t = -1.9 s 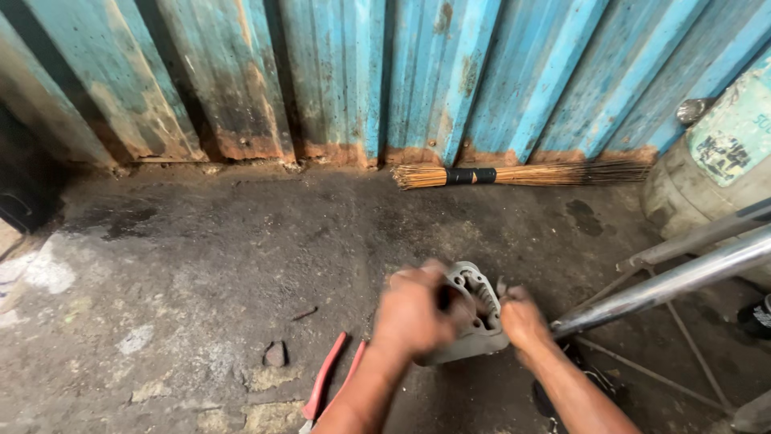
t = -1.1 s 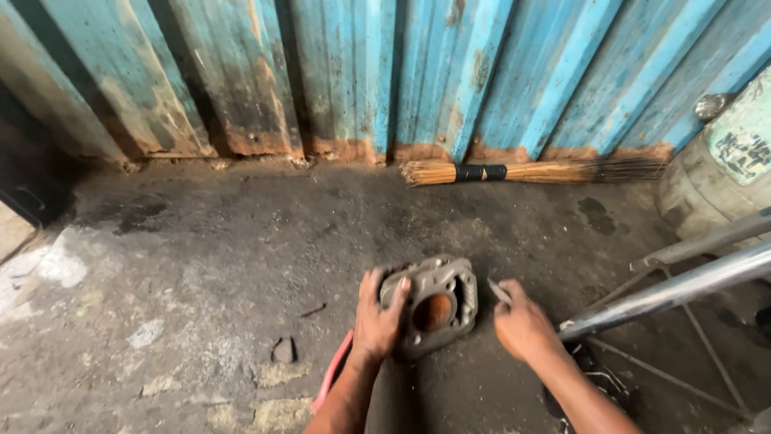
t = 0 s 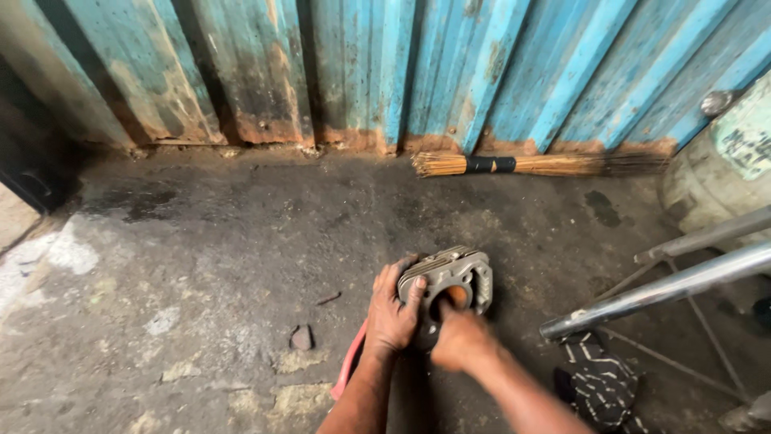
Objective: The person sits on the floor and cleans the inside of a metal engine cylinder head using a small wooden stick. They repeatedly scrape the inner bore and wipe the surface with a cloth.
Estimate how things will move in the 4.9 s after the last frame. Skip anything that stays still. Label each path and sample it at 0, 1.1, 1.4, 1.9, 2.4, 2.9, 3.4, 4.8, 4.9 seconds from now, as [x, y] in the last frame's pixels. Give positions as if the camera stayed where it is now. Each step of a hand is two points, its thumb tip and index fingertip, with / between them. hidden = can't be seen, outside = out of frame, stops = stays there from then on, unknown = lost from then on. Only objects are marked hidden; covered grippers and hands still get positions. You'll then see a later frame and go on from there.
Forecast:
grey metal engine cylinder: [446, 293] [448, 295] [442, 290] [455, 303] [449, 295] [459, 281] [446, 311] [459, 300] [456, 299]
left hand: [425, 278]/[416, 258] [423, 280]/[416, 260] [413, 276]/[406, 256] [427, 281]/[421, 260] [422, 278]/[417, 260] [437, 258]/[432, 244] [423, 292]/[416, 274] [432, 281]/[427, 260] [430, 281]/[425, 261]
right hand: [448, 342]/[447, 301] [458, 348]/[448, 312] [454, 352]/[446, 310] [445, 356]/[444, 301] [455, 366]/[444, 308] [469, 345]/[457, 296] [461, 384]/[446, 326] [452, 380]/[456, 321] [477, 343]/[459, 327]

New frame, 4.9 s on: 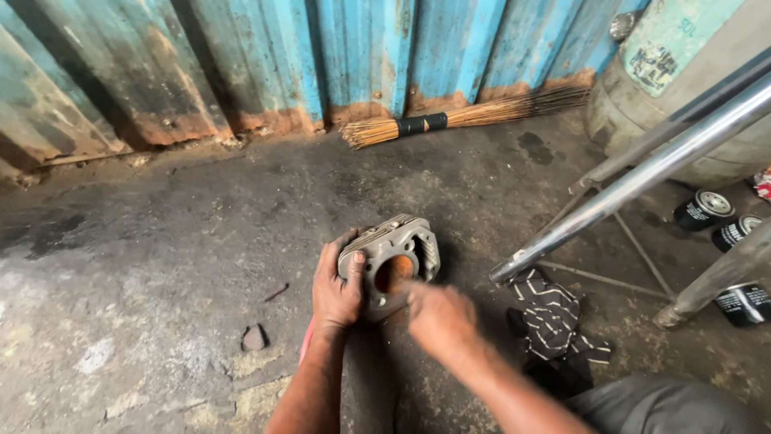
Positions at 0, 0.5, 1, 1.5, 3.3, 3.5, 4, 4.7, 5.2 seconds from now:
black cloth with white stripes: [552, 318] [552, 318] [552, 318] [552, 318] [552, 318] [552, 318] [552, 318] [481, 299] [436, 274]
small flat brown stick: hidden [394, 294] [396, 292] [398, 289] hidden hidden [400, 294] [453, 428] [453, 428]
right hand: [416, 303]/[399, 291] [398, 301]/[394, 289] [430, 287]/[418, 264] [401, 284]/[398, 270] [402, 286]/[397, 287] [410, 281]/[405, 272] [415, 298]/[402, 290] [484, 257]/[484, 261] [415, 307]/[402, 285]

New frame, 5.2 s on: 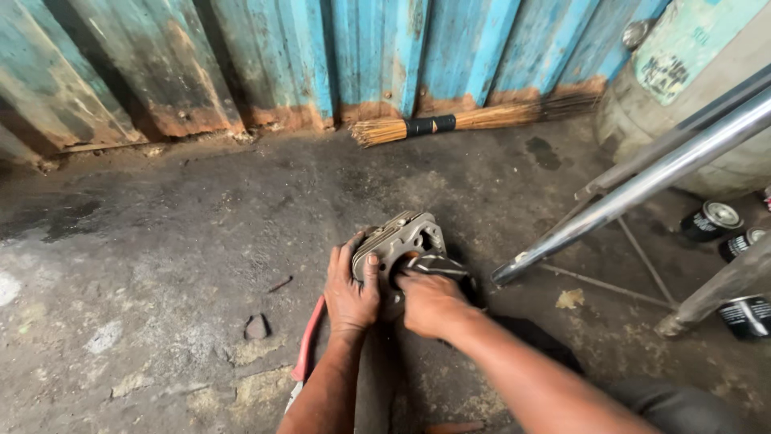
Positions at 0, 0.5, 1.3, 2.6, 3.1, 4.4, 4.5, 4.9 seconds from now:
black cloth with white stripes: [440, 272] [422, 305] [479, 302] [459, 361] stops
small flat brown stick: [453, 427] [453, 427] [453, 427] hidden [411, 281] stops
left hand: [375, 253]/[363, 233] [374, 253]/[363, 234] [370, 254]/[360, 235] [383, 303]/[364, 229] [392, 299]/[368, 231] stops
right hand: [420, 306]/[407, 284] [428, 328]/[404, 285] [497, 320]/[472, 298] [426, 288]/[418, 271] [422, 277]/[417, 273] stops

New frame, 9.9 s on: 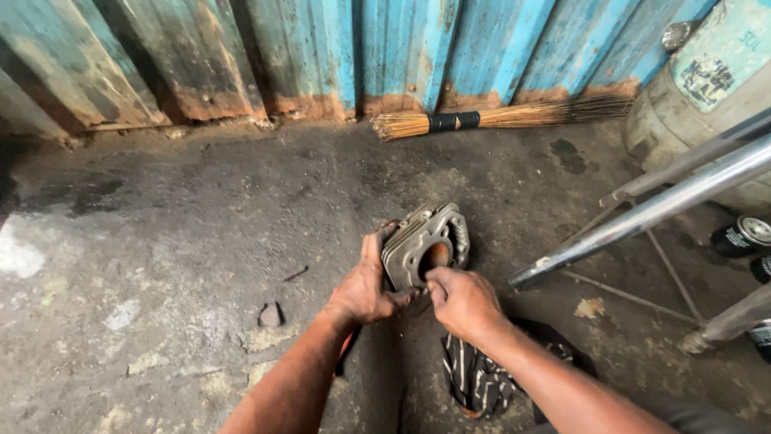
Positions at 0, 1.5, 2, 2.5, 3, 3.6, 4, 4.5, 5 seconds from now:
grey metal engine cylinder: [425, 252] [427, 248] [426, 250] [429, 246] [399, 254] [438, 249] [432, 246] stops
black cloth with white stripes: [484, 374] [456, 311] [440, 306] [502, 302] [506, 308] [474, 306] stops
left hand: [414, 297]/[391, 223] [414, 292]/[393, 220] [409, 290]/[391, 221] [415, 289]/[384, 221] [382, 240]/[358, 221] [433, 262]/[434, 210] [424, 248]/[419, 202] [427, 251]/[422, 206] [425, 253]/[422, 209]
right hand: [435, 281]/[432, 274] [459, 284]/[462, 275] [444, 302]/[437, 292] [482, 298]/[481, 282] [519, 287]/[527, 275] [464, 265]/[457, 256] [449, 271]/[443, 263] [446, 273]/[440, 270] [452, 292]/[444, 277]

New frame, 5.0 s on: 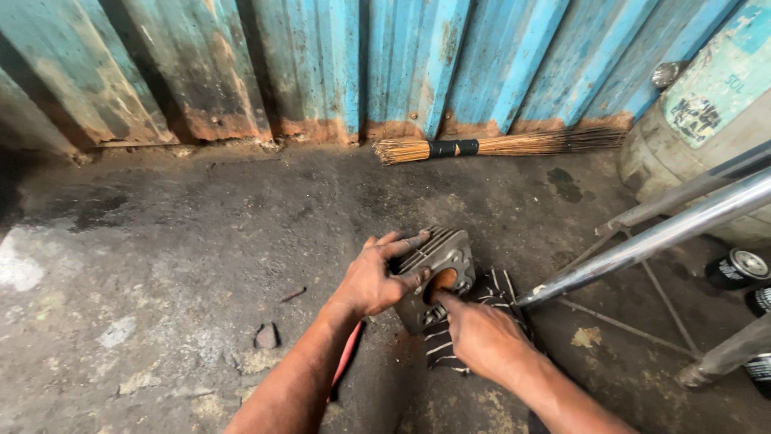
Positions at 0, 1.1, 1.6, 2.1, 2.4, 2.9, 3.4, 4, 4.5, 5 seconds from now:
grey metal engine cylinder: [434, 276] [431, 272] [433, 281] [429, 278] [433, 272] [433, 277] [436, 276] [454, 270] [448, 270] [446, 280]
left hand: [427, 278]/[425, 235] [414, 276]/[415, 234] [418, 280]/[421, 240] [418, 279]/[420, 240] [420, 276]/[422, 239] [424, 277]/[426, 242] [429, 276]/[430, 241] [453, 290]/[420, 253] [438, 267]/[410, 239] [433, 268]/[410, 242]
right hand: [454, 317]/[446, 302] [452, 318]/[436, 294] [451, 363]/[436, 297] [419, 347]/[428, 292] [406, 349]/[421, 292] [452, 320]/[439, 301] [445, 343]/[439, 289] [427, 340]/[437, 306] [435, 337]/[442, 299] [465, 348]/[452, 288]

